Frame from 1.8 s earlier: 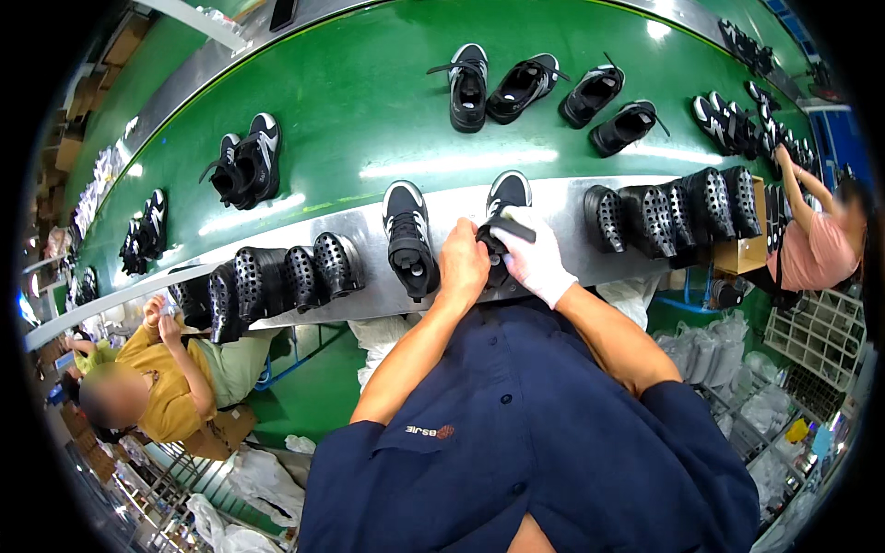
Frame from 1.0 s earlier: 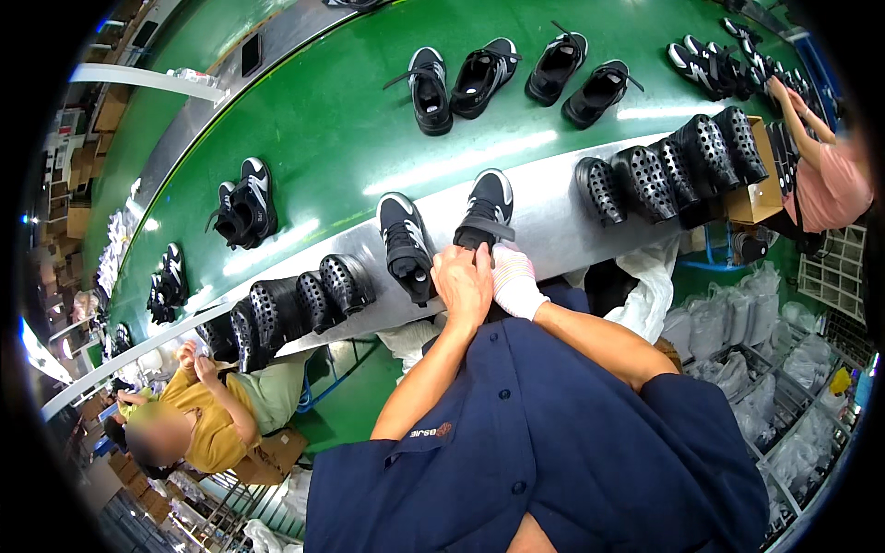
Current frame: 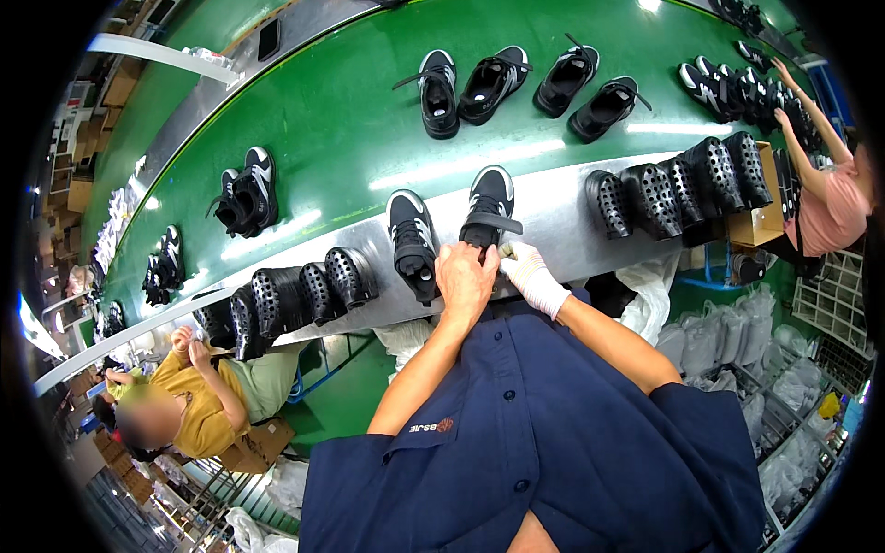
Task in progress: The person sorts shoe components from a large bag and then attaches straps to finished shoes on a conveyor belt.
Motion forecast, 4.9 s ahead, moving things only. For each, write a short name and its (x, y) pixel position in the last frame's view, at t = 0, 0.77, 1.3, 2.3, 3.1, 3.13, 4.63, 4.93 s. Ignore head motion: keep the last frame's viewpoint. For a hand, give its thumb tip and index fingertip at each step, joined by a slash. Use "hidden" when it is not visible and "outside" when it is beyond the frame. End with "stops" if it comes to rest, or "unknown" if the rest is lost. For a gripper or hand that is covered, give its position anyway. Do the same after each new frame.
black and grey strap sneaker (left foot): (412, 245) (412, 245) (412, 245) (413, 239) (411, 239) (418, 239) (288, 177) (288, 177)
black and grey strap sneaker (right foot): (487, 217) (482, 219) (482, 219) (484, 224) (460, 205) (459, 209) (324, 167) (324, 167)
black and grey strap sneaker (left foot): (438, 94) (438, 94) (438, 94) (438, 94) (438, 94) (438, 94) (438, 94) (375, 83)
black and grey strap sneaker (right foot): (494, 84) (494, 84) (494, 84) (494, 84) (494, 84) (494, 84) (444, 79) (433, 95)
left hand: (494, 251)/(481, 254) (473, 243)/(480, 261) (474, 243)/(480, 258) (441, 301)/(446, 281) (480, 287)/(478, 266) (482, 288)/(477, 266) (368, 174)/(366, 147) (412, 142)/(421, 106)
right hand: (495, 257)/(496, 259) (499, 233)/(504, 241) (497, 244)/(499, 252) (497, 248)/(509, 245) (422, 251)/(417, 238) (432, 227)/(431, 213) (437, 141)/(442, 110) (436, 143)/(449, 126)

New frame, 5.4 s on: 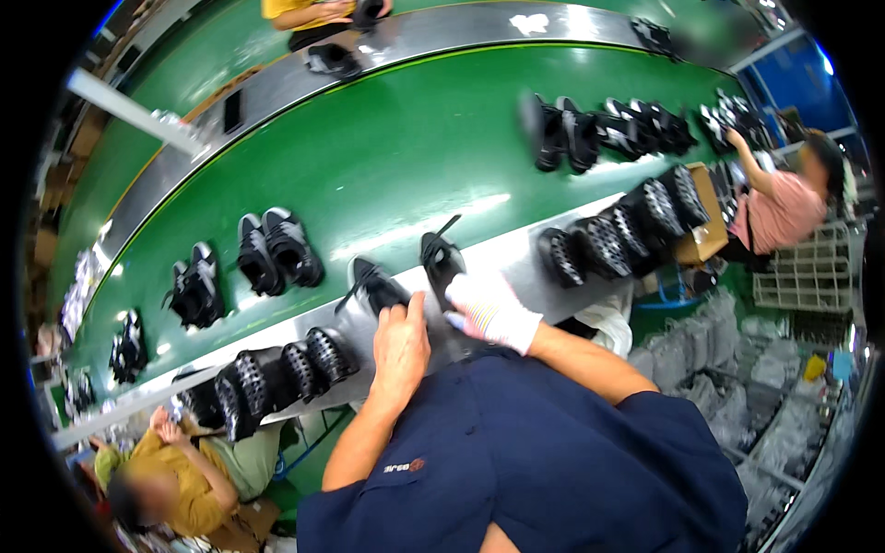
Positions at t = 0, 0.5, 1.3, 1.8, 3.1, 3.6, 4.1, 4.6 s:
black and grey strap sneaker (left foot): (379, 290) (396, 324) (383, 330) (383, 330) (383, 330) (383, 330) (383, 330) (396, 311)
black and grey strap sneaker (right foot): (445, 271) (457, 289) (446, 285) (455, 275) (438, 296) stops
black perforated plastic shoe insert: hidden hidden (492, 325) (475, 287) hidden hidden hidden hidden
black perforated plastic shoe insert: hidden hidden hidden hidden (301, 373) (399, 359) (453, 361) (454, 338)
left hand: (423, 325)/(423, 294) (459, 322)/(456, 318) (466, 309)/(443, 288) (465, 282)/(459, 269) (322, 382)/(300, 389) (412, 368)/(371, 350) (427, 329)/(422, 326) (435, 318)/(429, 314)
right hand: (451, 317)/(459, 302) (610, 278)/(633, 261) (502, 345)/(520, 340) (478, 300)/(481, 285) (471, 319)/(486, 310) (407, 342)/(396, 334) (453, 377)/(472, 352) (475, 351)/(489, 338)

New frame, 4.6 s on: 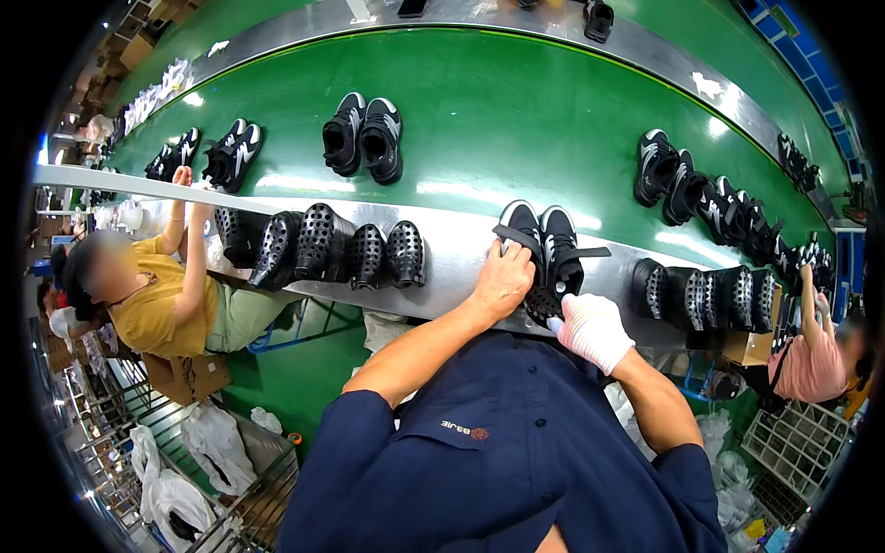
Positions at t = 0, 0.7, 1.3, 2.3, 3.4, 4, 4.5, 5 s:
black and grey strap sneaker (left foot): (521, 245) (515, 246) (516, 244) (510, 259) (523, 247) (442, 123) (434, 124) (434, 124)
black and grey strap sneaker (right foot): (561, 252) (561, 252) (561, 252) (561, 252) (562, 250) (478, 133) (470, 129) (470, 129)
black and grey strap sneaker (left foot): (654, 167) (654, 167) (654, 167) (654, 167) (654, 167) (654, 167) (654, 167) (625, 167)
black and grey strap sneaker (right foot): (683, 189) (683, 189) (683, 189) (683, 189) (683, 189) (683, 189) (683, 189) (651, 175)
left hand: (527, 277)/(524, 270) (523, 267)/(531, 252) (511, 269)/(513, 251) (497, 292)/(476, 272) (553, 314)/(558, 287) (456, 177)/(458, 156) (617, 254)/(618, 263) (531, 550)/(548, 542)
right hand: (554, 325)/(571, 320) (524, 285)/(528, 279) (534, 276)/(540, 262) (500, 296)/(509, 286) (583, 279)/(587, 272) (598, 274)/(599, 270) (627, 213)/(644, 195) (616, 206)/(628, 194)

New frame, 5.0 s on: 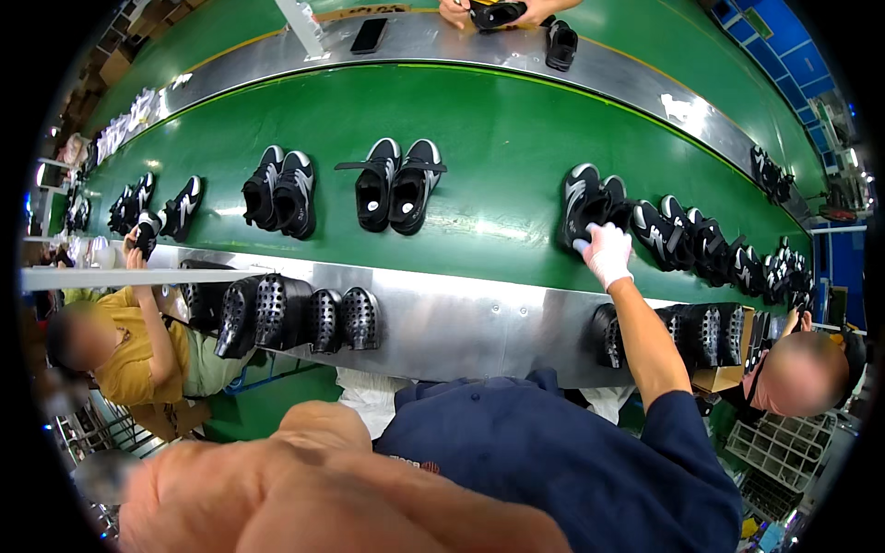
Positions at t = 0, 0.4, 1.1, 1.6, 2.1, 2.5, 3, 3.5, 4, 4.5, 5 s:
black and grey strap sneaker (left foot): (581, 206) (503, 310) (475, 309) stops
black and grey strap sneaker (right foot): (610, 210) (544, 305) (526, 303) (526, 303) (526, 303) (526, 303) (526, 303) (526, 303) (526, 303) (519, 320) (529, 318)
black perforated plastic shoe insert: hidden hidden (652, 346) (619, 360) (542, 390) (540, 387) (541, 386) (537, 384) (541, 383) (527, 354) (533, 330)
right hand: (572, 247)/(585, 232) (503, 359)/(517, 347) (641, 367)/(669, 363) (629, 395)/(635, 381) (577, 401)/(530, 413) (568, 398)/(530, 407) (565, 397)/(532, 405) (570, 388)/(525, 383) (564, 400)/(547, 406) (533, 367)/(549, 368) (530, 343)/(536, 338)

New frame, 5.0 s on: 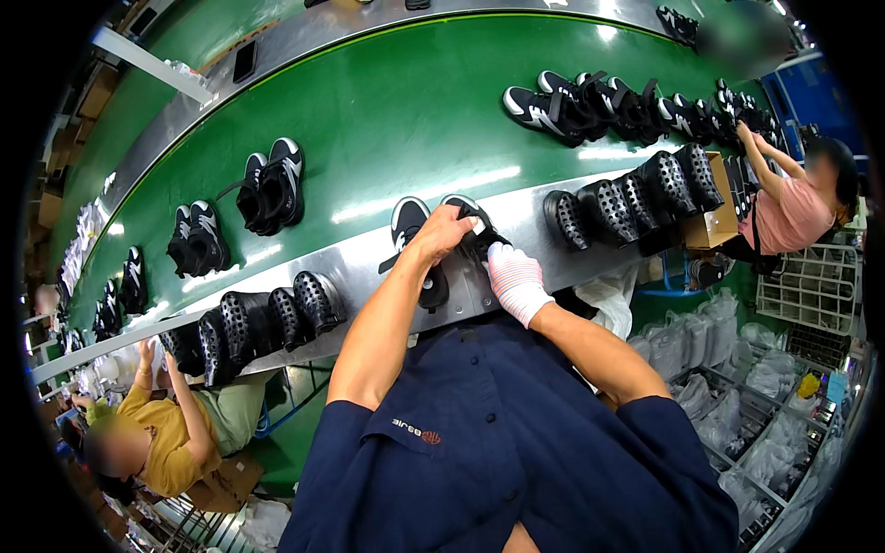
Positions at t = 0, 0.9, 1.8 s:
black and grey strap sneaker (right foot): (477, 235) (476, 224) (455, 232)
left hand: (479, 219)/(466, 230) (479, 247)/(456, 229) (305, 335)/(283, 338)
right hand: (493, 261)/(498, 255) (492, 243)/(507, 241) (458, 286)/(470, 278)

